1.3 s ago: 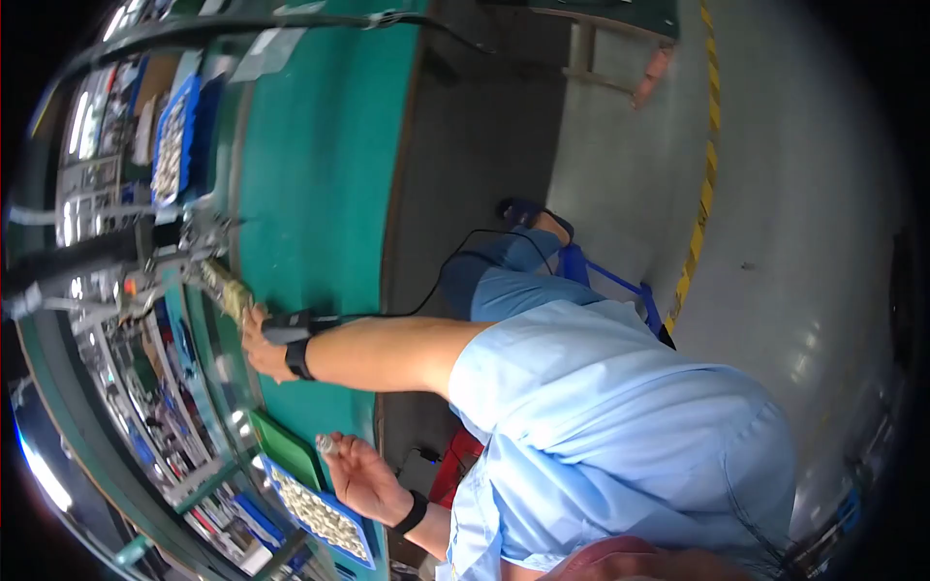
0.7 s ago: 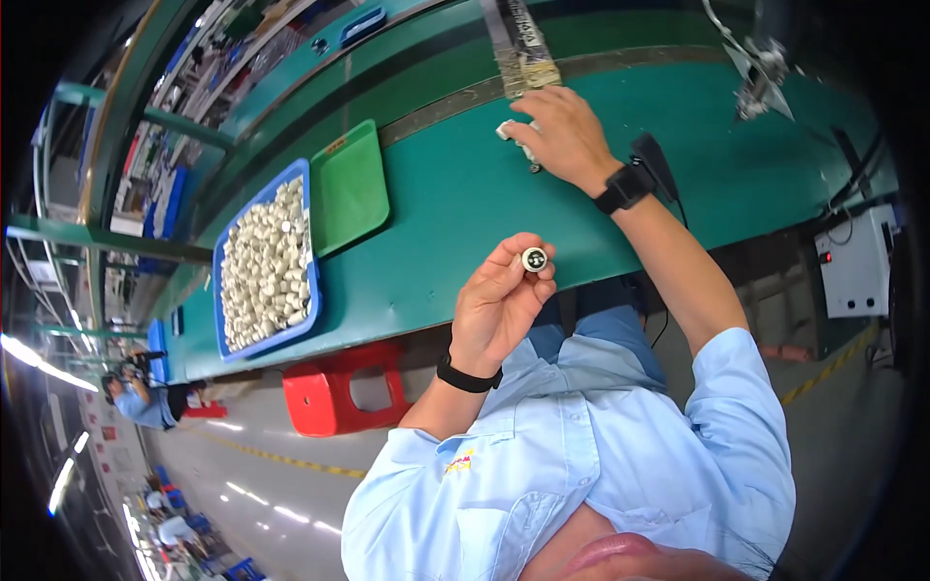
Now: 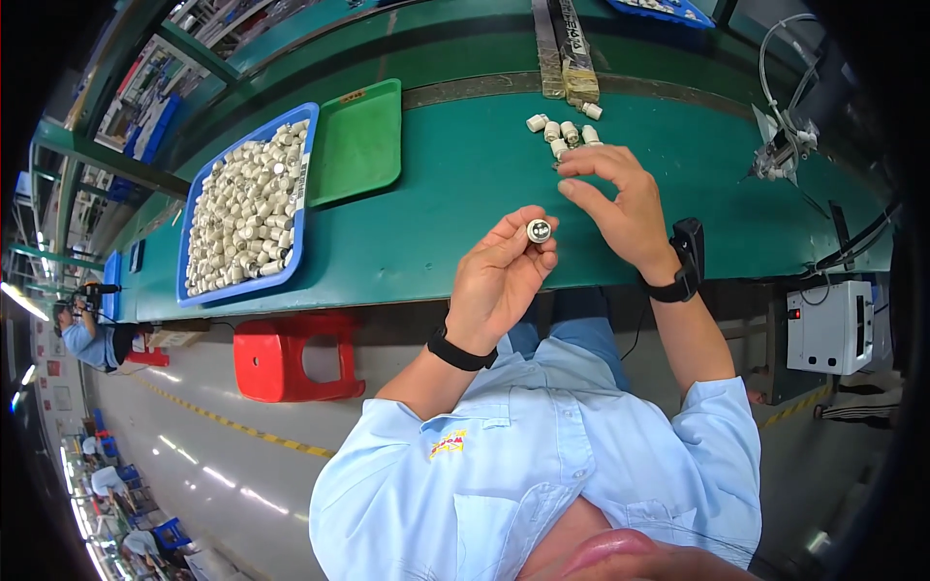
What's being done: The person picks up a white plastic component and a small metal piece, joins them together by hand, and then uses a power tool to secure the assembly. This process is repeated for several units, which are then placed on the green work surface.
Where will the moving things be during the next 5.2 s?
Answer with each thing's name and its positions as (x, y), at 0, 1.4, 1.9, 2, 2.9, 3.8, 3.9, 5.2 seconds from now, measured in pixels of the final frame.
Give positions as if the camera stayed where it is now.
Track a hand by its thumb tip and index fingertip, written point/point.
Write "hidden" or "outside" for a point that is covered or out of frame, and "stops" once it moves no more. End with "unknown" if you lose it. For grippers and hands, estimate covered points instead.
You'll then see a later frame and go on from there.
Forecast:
white cylindrical plastic socket: (539, 231) (573, 253) (573, 263) (571, 265) (551, 260) (562, 259) (561, 260) hidden
grey power screwdriver with clear tube: (817, 99) (817, 99) (817, 99) (817, 99) (817, 99) (817, 99) (817, 99) (772, 110)
left hand: (517, 223)/(536, 209) (565, 263)/(545, 219) (565, 281)/(552, 244) (567, 279)/(560, 243) (553, 270)/(542, 239) (574, 267)/(568, 248) (575, 270)/(568, 250) (588, 243)/(580, 215)
right hand: (569, 186)/(567, 166) (591, 257)/(587, 239) (588, 259)/(584, 245) (586, 252)/(578, 244) (565, 254)/(554, 245) (631, 229)/(624, 221) (669, 214)/(665, 201) unknown

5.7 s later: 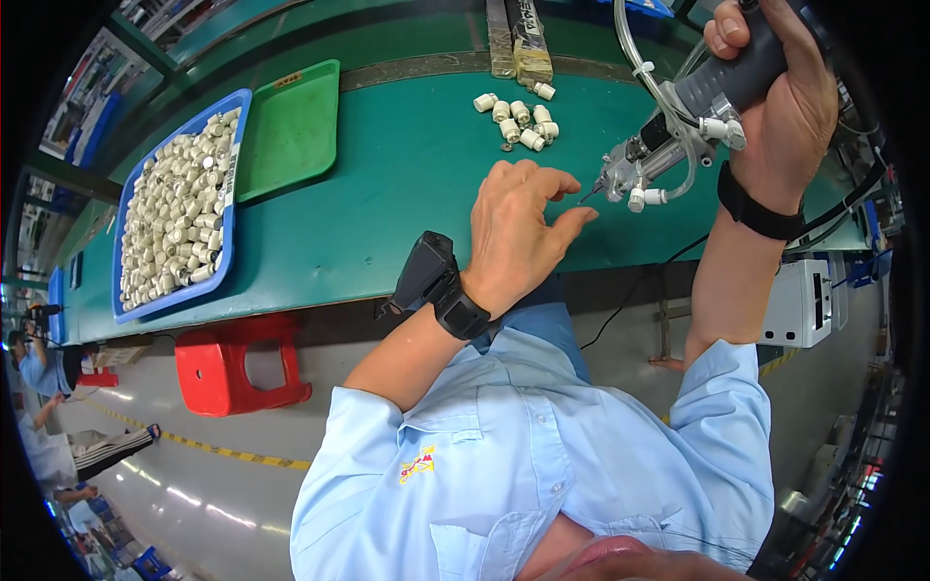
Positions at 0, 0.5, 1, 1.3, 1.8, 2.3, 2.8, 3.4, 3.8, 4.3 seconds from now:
white cylindrical plastic socket: hidden (533, 232) (533, 229) (534, 228) (534, 228) (534, 226) (535, 228) (535, 225) (514, 229) (139, 314)
grey power screwdriver with clear tube: (712, 94) (692, 111) (646, 126) (628, 127) (626, 126) (625, 126) (602, 130) (755, 122) (768, 117) (774, 121)
left hand: (580, 214)/(570, 196) (508, 235)/(492, 230) (535, 244)/(522, 242) (535, 240)/(524, 247) (536, 240)/(524, 246) (535, 238)/(524, 244) (536, 239)/(526, 246) (534, 235)/(525, 243) (516, 242)/(502, 247) (147, 312)/(146, 321)

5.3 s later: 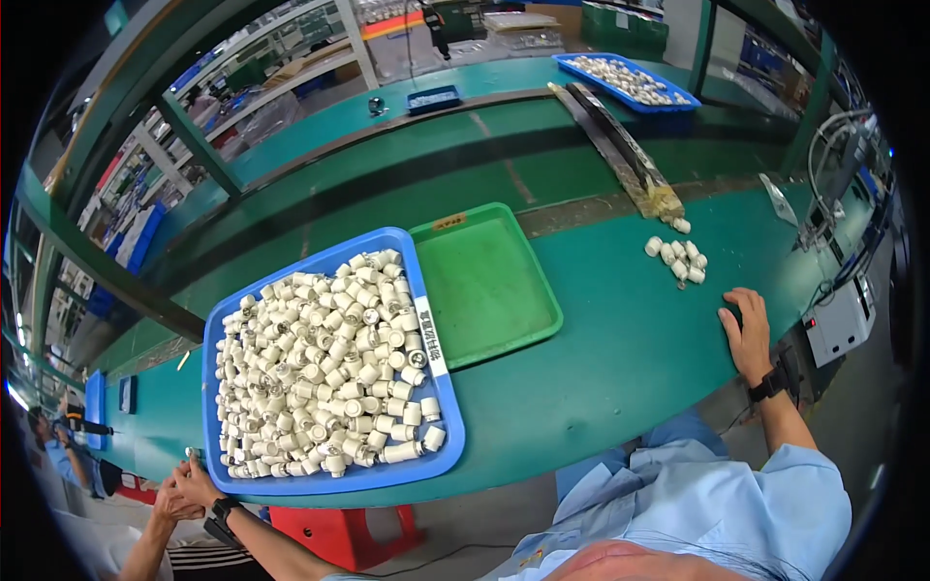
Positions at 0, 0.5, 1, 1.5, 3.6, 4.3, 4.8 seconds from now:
grey power screwdriver with clear tube: (838, 174) (838, 174) (838, 174) (832, 185) (834, 232) (815, 208) (819, 221)
right hand: (724, 313)/(728, 298) (716, 312)/(719, 298) (764, 303)/(765, 293) (848, 167)/(835, 138) (842, 171)/(818, 137) (809, 153)/(797, 117) (816, 162)/(804, 126)

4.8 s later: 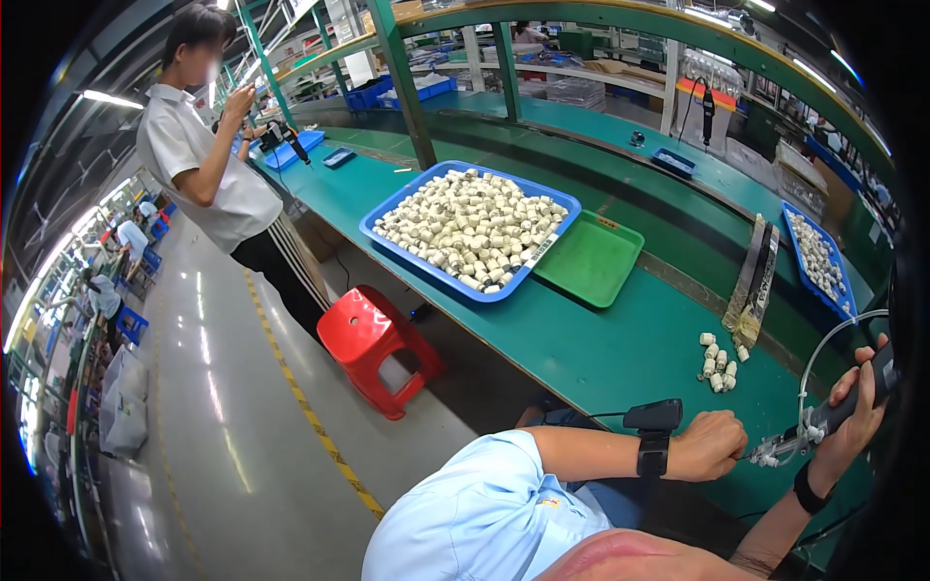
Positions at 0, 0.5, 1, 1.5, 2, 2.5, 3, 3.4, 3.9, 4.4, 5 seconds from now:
grey power screwdriver with clear tube: (831, 413) (833, 419) (858, 412) (879, 406) stops
white cylindrical plastic socket: (708, 338) (708, 338) (708, 338) (715, 349) (700, 339) (693, 371) (679, 394) (682, 405) (680, 415) (685, 420) (680, 436)
small metal piece: hidden hidden hidden hidden hidden (699, 379) (690, 395) (689, 405) (689, 413) (690, 419) (682, 435)
left hand: (723, 458)/(722, 458) (723, 465)/(724, 464) (707, 462)/(706, 457) (691, 352)/(710, 346) (692, 338)/(701, 325) (684, 390)/(702, 349) (668, 411)/(685, 382) (677, 422)/(692, 393) (676, 431)/(691, 401) (677, 433)/(686, 410) (670, 451)/(680, 427)

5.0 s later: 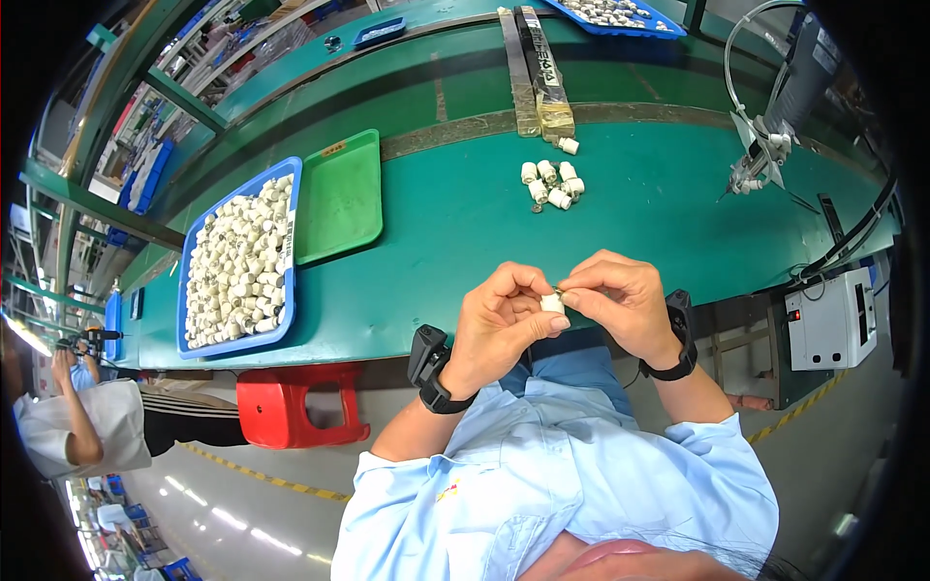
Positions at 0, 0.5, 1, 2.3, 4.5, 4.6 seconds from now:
grey power screwdriver with clear tube: (790, 99) (790, 99) (790, 99) (790, 99) (716, 154) (705, 154)
white cylindrical plastic socket: (552, 304) (558, 305) (559, 308) (564, 310) (554, 283) (550, 283)
left hand: (558, 320)/(547, 288) (568, 322)/(556, 295) (568, 323)/(555, 294) (572, 318)/(561, 290) (561, 291)/(554, 301) (560, 291)/(553, 301)
right hand: (570, 299)/(564, 289) (575, 303)/(573, 292) (579, 307)/(574, 296) (587, 308)/(580, 295) (687, 49)/(695, 17) (678, 51)/(688, 18)

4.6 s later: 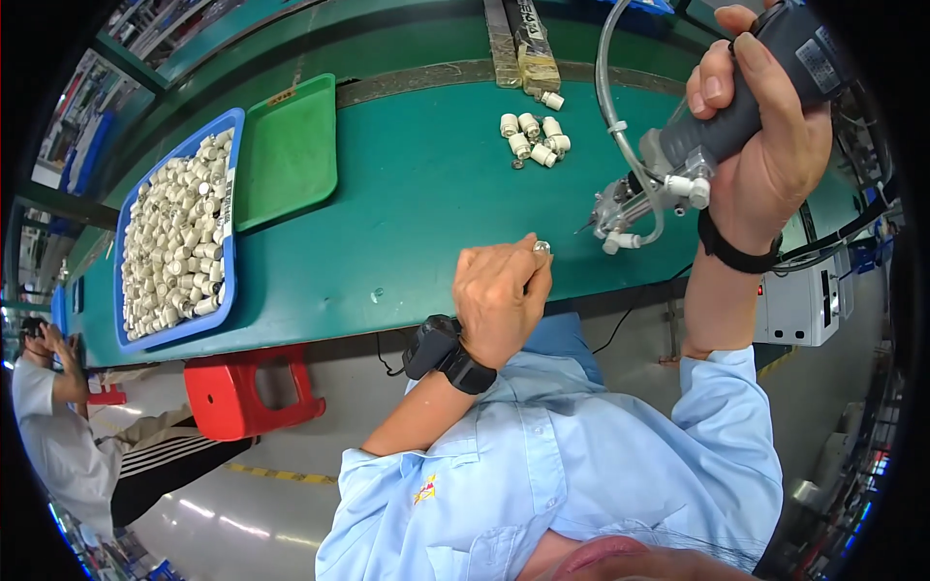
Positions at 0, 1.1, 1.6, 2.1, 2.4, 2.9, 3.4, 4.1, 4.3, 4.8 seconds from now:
grey power screwdriver with clear tube: (709, 128) (645, 148) (706, 123) (687, 156) (675, 153) (691, 153) (679, 162) (674, 163) (672, 163) (672, 151)
right hand: (740, 28)/(742, 1) (627, 41)/(634, 21) (743, 8)/outside (728, 42)/(709, 28) (707, 47)/(691, 38) (722, 53)/(704, 39) (709, 55)/(689, 38) unknown

